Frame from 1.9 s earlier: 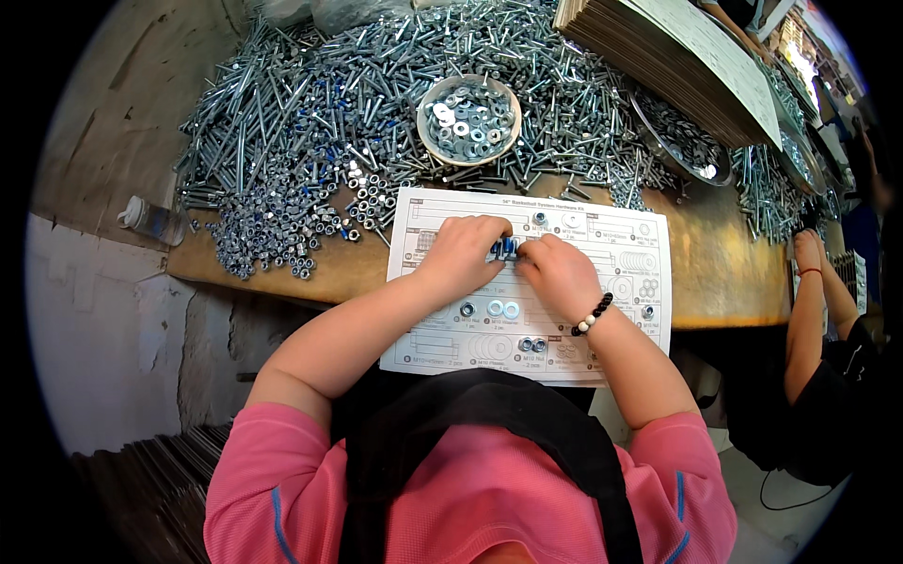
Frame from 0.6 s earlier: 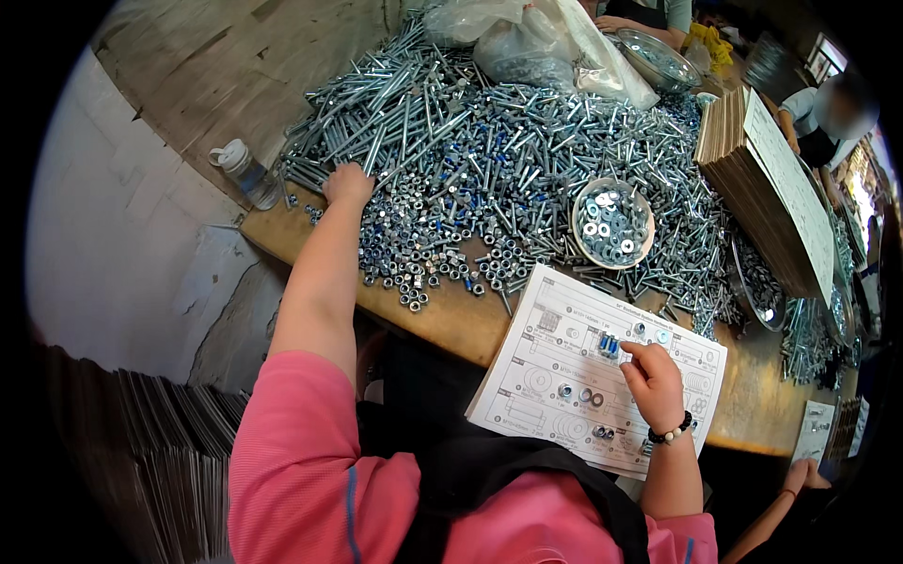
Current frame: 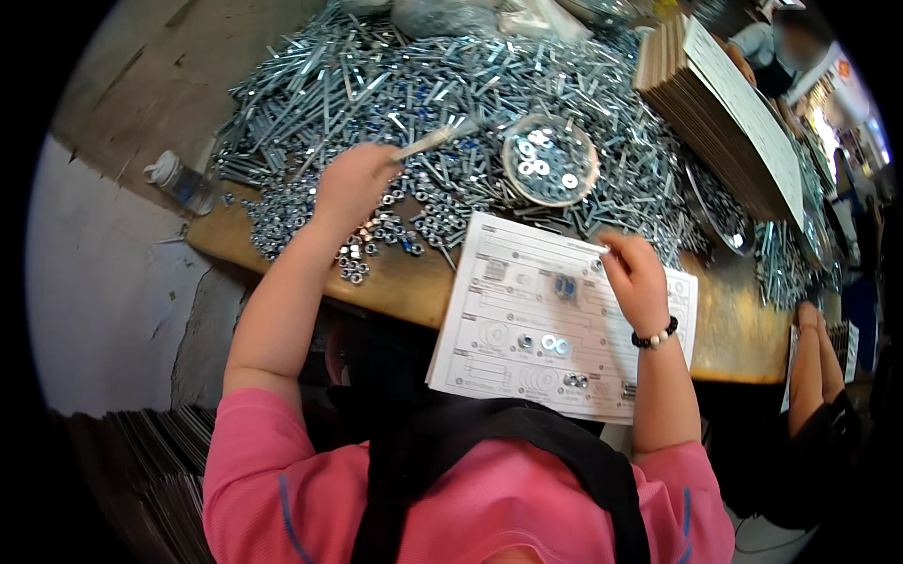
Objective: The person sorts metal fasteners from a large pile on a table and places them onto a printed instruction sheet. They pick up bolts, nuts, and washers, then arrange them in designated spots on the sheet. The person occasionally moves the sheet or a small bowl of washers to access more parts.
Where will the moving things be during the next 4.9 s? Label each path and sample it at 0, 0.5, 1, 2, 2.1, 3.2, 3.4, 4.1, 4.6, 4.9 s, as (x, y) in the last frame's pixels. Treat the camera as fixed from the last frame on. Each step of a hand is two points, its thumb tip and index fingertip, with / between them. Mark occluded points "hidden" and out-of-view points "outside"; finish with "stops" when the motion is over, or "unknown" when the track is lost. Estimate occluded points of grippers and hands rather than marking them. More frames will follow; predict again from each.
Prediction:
long steel bolt: (427, 141) (543, 250) (524, 247) stops
long steel sleeve: (435, 137) (538, 239) (480, 189) (604, 353) stops
medium steel bolt: hidden hidden hidden hidden hidden hidden hidden (444, 122) (437, 141) (489, 177)
medium steel bolt: hidden hidden hidden hidden hidden hidden hidden hidden (471, 131) (520, 176)
left hand: (398, 168)/(395, 160) (504, 245)/(506, 232) (474, 221)/(476, 226) (563, 352)/(569, 340) (562, 351)/(568, 340) (424, 152)/(423, 129) (441, 136)/(438, 117) (441, 141)/(439, 127) (431, 150)/(439, 141) (488, 186)/(502, 174)
right hand: (605, 259)/(603, 239) (604, 263)/(600, 251) (581, 261)/(582, 259) (658, 361)/(660, 355) (658, 361)/(660, 356) (512, 209)/(511, 204) (479, 183)/(478, 183) (471, 180)/(472, 179) (472, 145)/(471, 135) (542, 178)/(541, 173)

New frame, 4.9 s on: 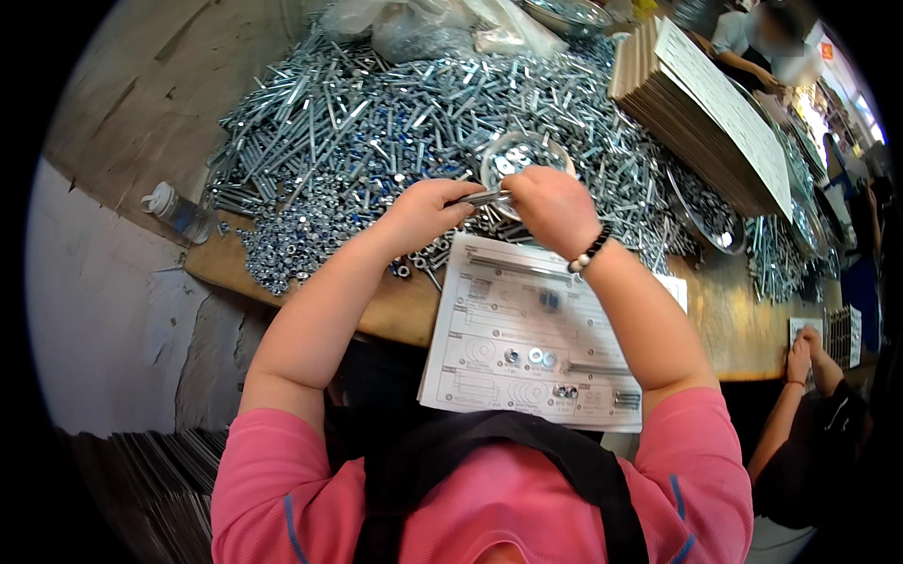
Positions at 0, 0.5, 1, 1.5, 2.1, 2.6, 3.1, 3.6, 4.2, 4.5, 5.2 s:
medium steel bolt: (467, 199) (576, 271) (581, 305) (577, 307) (582, 309) (586, 311) stops
medium steel bolt: (495, 196) (618, 294) (624, 314) stops
medium steel bolt: hidden hidden hidden (656, 314) (638, 309) (629, 313) stops
left hand: (467, 208)/(480, 194) (563, 277)/(568, 265) (575, 307)/(572, 303) (553, 241)/(552, 239) (580, 312)/(577, 305) (575, 316)/(575, 304) (575, 314)/(583, 290) (506, 298)/(507, 281) (461, 306)/(462, 292) (461, 303)/(462, 289) (468, 304)/(471, 291)
right hand: (518, 196)/(517, 191) (624, 300)/(625, 293) (629, 319)/(631, 312) (640, 315)/(643, 309) (622, 314)/(627, 303) (622, 321)/(623, 308) (681, 284)/(683, 272) (660, 266)/(662, 255) (682, 208)/(670, 180) (679, 190)/(674, 177) (691, 197)/(691, 189)

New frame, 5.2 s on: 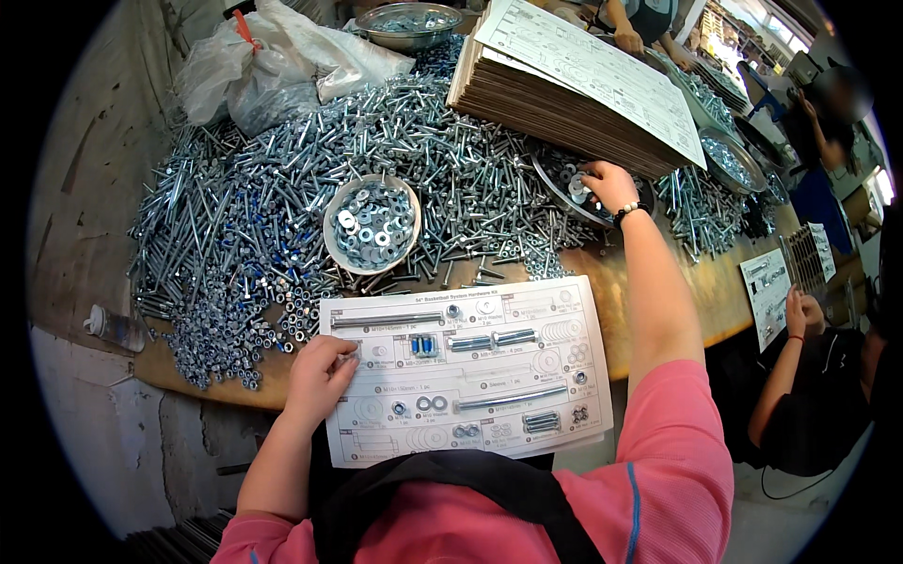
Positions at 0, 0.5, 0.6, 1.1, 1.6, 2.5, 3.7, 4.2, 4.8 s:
bunch of large washers: (581, 179) (615, 175) (614, 178) (554, 207) (427, 321) (421, 338) (481, 384) (485, 423) (513, 391)
large flat washer: hidden hidden hidden hidden hidden hidden (482, 319) (553, 327) (552, 328)
left hand: (352, 364)/(350, 351) (354, 372)/(353, 356) (353, 374)/(353, 358) (373, 368)/(373, 350) (425, 339)/(425, 309) (423, 348)/(430, 308) (486, 339)/(493, 308) (542, 328)/(555, 316) (489, 403)/(516, 386)
right hand: (582, 178)/(583, 168) (635, 165)/(618, 162) (637, 171)/(618, 165) (567, 186)/(557, 182) (451, 289)/(416, 284) (491, 304)/(445, 283) (475, 400)/(455, 366) (480, 439)/(460, 409) (504, 407)/(495, 363)

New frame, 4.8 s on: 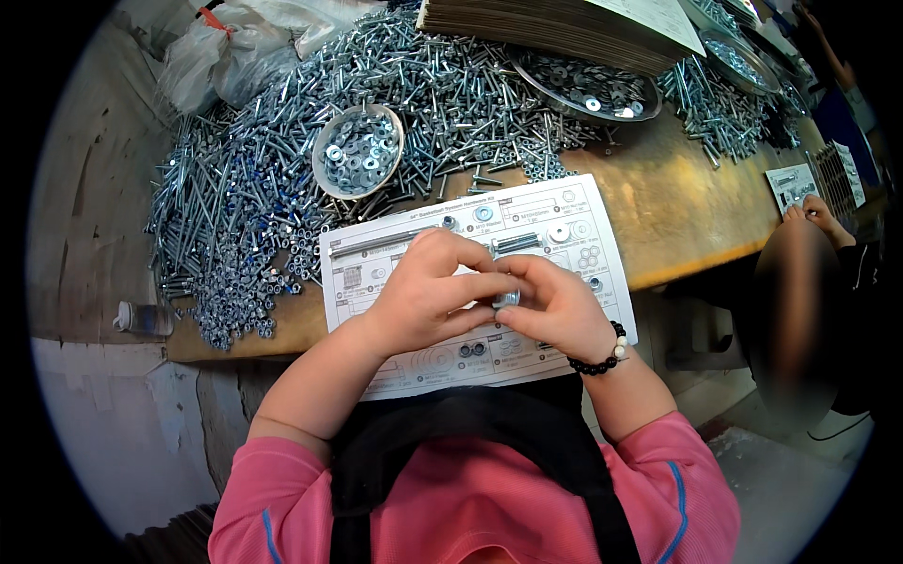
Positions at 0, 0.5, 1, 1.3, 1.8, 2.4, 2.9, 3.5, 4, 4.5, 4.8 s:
printed instruction sheet: (477, 286) (477, 286) (477, 286) (477, 286) (477, 286) (477, 286) (477, 286) (478, 287) (489, 288) (539, 281) (548, 279)
bunch of large washers: (508, 296) (514, 298) (493, 341) (493, 350) (485, 360) hidden hidden hidden hidden hidden hidden
left hand: (485, 312)/(507, 287) (492, 306)/(517, 288) (563, 228)/(577, 207) (572, 234)/(581, 225) (581, 293)/(597, 283) (350, 272)/(347, 257) (333, 315)/(328, 296) (324, 307)/(328, 292) (328, 304)/(330, 281) (386, 288)/(396, 240) (404, 281)/(406, 234)
right hand: (499, 315)/(488, 267) (509, 315)/(494, 262) (486, 355)/(464, 318) (485, 367)/(462, 329) (478, 379)/(454, 345) (618, 76)/(630, 40) (633, 258)/(634, 239) (641, 301)/(639, 286) (651, 298)/(645, 283) (688, 296)/(683, 277) (699, 294)/(696, 275)

